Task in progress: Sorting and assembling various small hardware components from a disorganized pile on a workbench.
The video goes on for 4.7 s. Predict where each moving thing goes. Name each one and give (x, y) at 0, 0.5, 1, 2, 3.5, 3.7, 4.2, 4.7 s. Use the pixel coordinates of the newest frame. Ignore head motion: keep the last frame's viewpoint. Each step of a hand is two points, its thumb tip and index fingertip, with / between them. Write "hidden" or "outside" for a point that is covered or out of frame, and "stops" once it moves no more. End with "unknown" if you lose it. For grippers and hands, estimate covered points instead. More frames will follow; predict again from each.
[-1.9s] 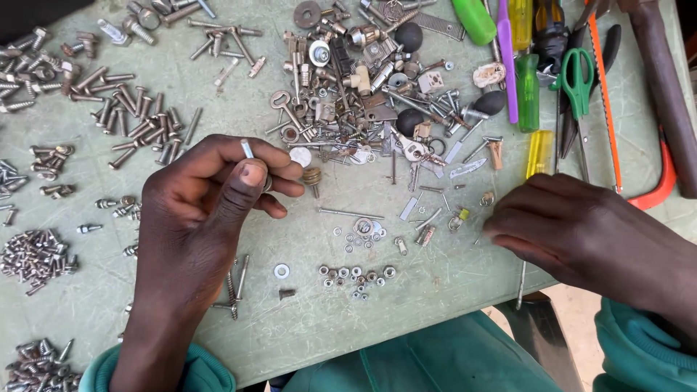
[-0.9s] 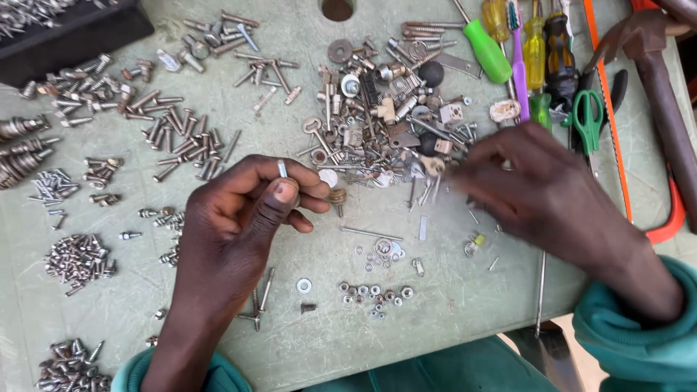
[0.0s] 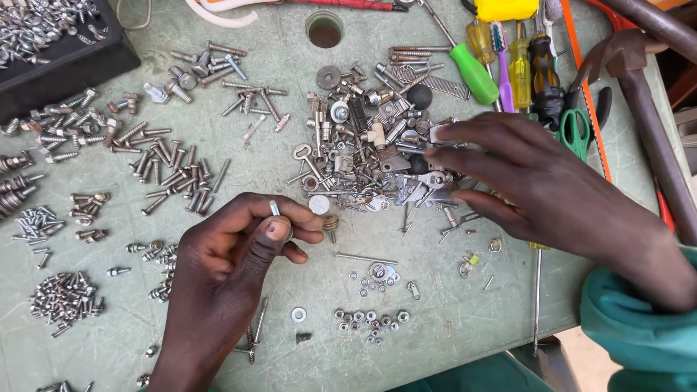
silver bolt with stacked washers: (276, 210) (277, 216) (271, 214) (304, 229) (317, 225) (329, 237) (330, 246) (332, 255)
small ring washer: hidden hidden hidden hidden (348, 219) (336, 236) hidden hidden
left hand: (284, 221)/(309, 217) (287, 227)/(309, 222) (278, 224)/(305, 224) (303, 229)/(331, 226) (312, 230)/(326, 220) (324, 239)/(334, 240) (324, 245)/(332, 243) (342, 261)/(334, 250)
right hand: (457, 200)/(432, 156) (447, 201)/(414, 181) (415, 178)/(386, 168) (392, 164)/(380, 149) (357, 221)/(343, 214) (344, 233)/(329, 223) (340, 251)/(321, 247) (341, 257)/(323, 245)

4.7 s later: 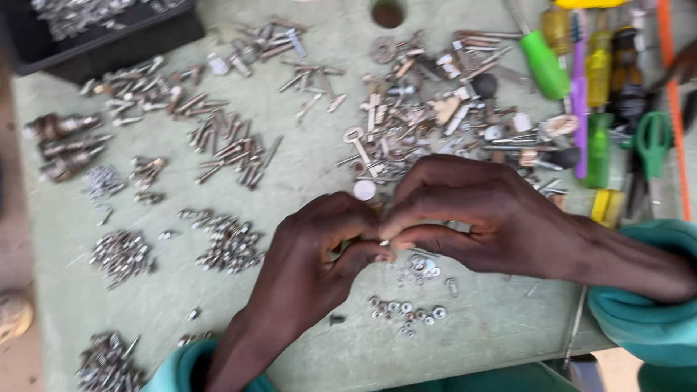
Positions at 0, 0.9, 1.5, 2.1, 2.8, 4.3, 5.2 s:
silver bolt with stacked washers: (384, 243) (378, 226) (378, 226) (374, 221) (392, 235) (376, 234) (382, 249)
left hand: (395, 250)/(387, 237) (377, 229)/(394, 222) (375, 229)/(397, 220) (376, 225)/(390, 219) (386, 236)/(400, 226) (363, 236)/(379, 231) (378, 246)/(375, 256)
right hand: (397, 245)/(381, 232) (544, 125)/(548, 132) (482, 144)/(459, 126) (472, 134)/(484, 134) (473, 188)/(465, 176) (391, 302)/(374, 291) (398, 254)/(377, 247)

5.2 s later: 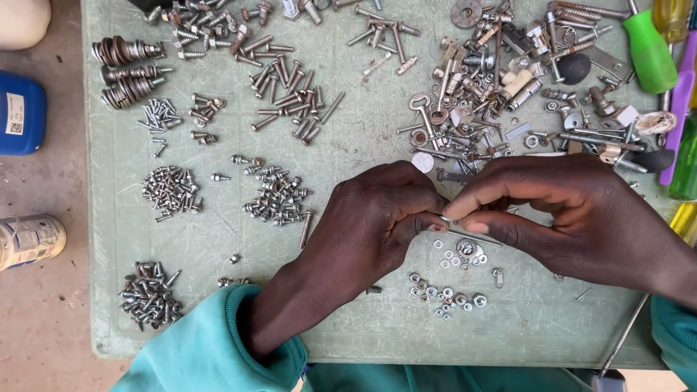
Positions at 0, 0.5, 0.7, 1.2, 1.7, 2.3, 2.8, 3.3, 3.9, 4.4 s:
silver bolt with stacked washers: (444, 219) (443, 218) (442, 217) (444, 217) (445, 217) (438, 180) (431, 163) (443, 173) (447, 179) (446, 180)
left hand: (441, 215)/(434, 226) (423, 217)/(441, 221) (420, 217)/(446, 218) (416, 224)/(442, 222) (410, 217)/(450, 216) (444, 177)/(446, 186) (439, 164)/(439, 180) (447, 173)/(450, 185) (450, 180)/(455, 189) (445, 181)/(455, 187)
right hand: (466, 225)/(443, 215) (472, 231)/(447, 209) (463, 235)/(454, 211) (458, 241)/(451, 217) (510, 265)/(483, 244) (631, 148)/(621, 132) (564, 214)/(546, 172) (574, 143)/(565, 119) (545, 146)/(554, 123) (500, 301)/(484, 297)

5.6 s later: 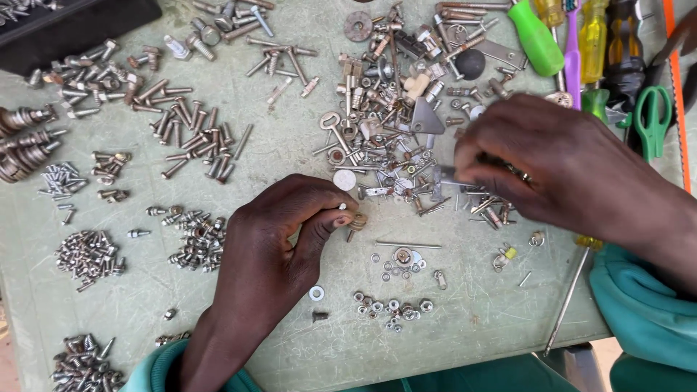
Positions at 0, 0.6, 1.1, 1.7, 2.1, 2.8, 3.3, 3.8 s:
left hand: (343, 208)/(358, 213) (339, 208)/(351, 213) (337, 206)/(347, 212) (336, 209)/(346, 213) (336, 209)/(349, 214) (341, 211)/(348, 209) (339, 212)/(341, 216) (337, 211)/(337, 213)
right hand: (458, 186)/(464, 176) (464, 181)/(413, 182) (495, 159)/(423, 129) (420, 170)/(401, 154) (413, 171)/(417, 161) (437, 157)/(434, 147) (422, 295)/(414, 295) (403, 330)/(385, 305)

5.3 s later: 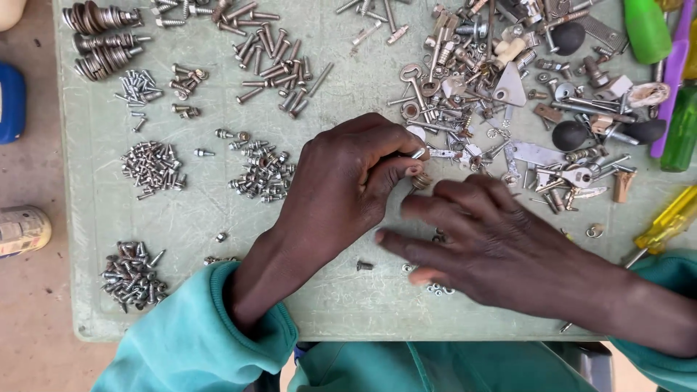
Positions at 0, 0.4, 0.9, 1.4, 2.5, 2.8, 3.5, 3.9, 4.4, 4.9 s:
silver bolt with stacked washers: (417, 154) (419, 153) (421, 161) (415, 164) (425, 167) (425, 169) (424, 171) (418, 174) (419, 183) (425, 173)
flat silver washer: hidden (413, 233) (439, 164) (414, 167) (422, 166) (422, 167) (423, 169) hidden hidden hidden
left hand: (414, 159)/(415, 162) (413, 159)/(420, 156) (411, 170)/(433, 165) (403, 178)/(422, 164) (402, 174)/(429, 161) (425, 180)/(429, 162) (421, 189)/(426, 167) (405, 180)/(426, 164) (411, 187)/(426, 169) (441, 184)/(454, 174)
right hand: (418, 282)/(388, 238) (412, 253)/(402, 227) (449, 171)/(445, 157) (422, 176)/(412, 158) (441, 166)/(446, 155) (439, 168)/(446, 158) (436, 171)/(443, 159) (430, 189)/(439, 169) (450, 191)/(457, 182) (466, 163)/(454, 132)

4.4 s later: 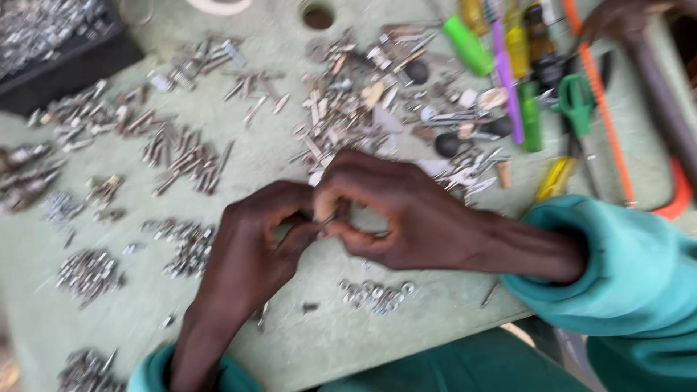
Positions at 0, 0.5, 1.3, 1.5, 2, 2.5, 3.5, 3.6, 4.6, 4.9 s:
silver bolt with stacked washers: (323, 221) (316, 215) (308, 195) (310, 197) (318, 199) (322, 198) (326, 201) (325, 200) (319, 195) (316, 197)
flat silver washer: hidden hidden hidden (350, 196) (371, 271) stops
left hand: (319, 227)/(325, 208) (332, 220)/(341, 209) (310, 201)/(324, 194) (317, 202)/(321, 200) (322, 205)/(333, 196) (324, 201)/(333, 193) (328, 205)/(335, 194) (328, 204)/(335, 193) (323, 198)/(327, 199) (319, 198)/(323, 203)
right hand: (337, 225)/(326, 220) (338, 200)/(315, 180) (347, 192)/(322, 177) (343, 199)/(323, 186) (382, 255)/(355, 253) (485, 110)/(428, 107) (532, 73)/(502, 80) (506, 75)/(484, 65) (440, 79)/(397, 80) (439, 125)/(366, 118)

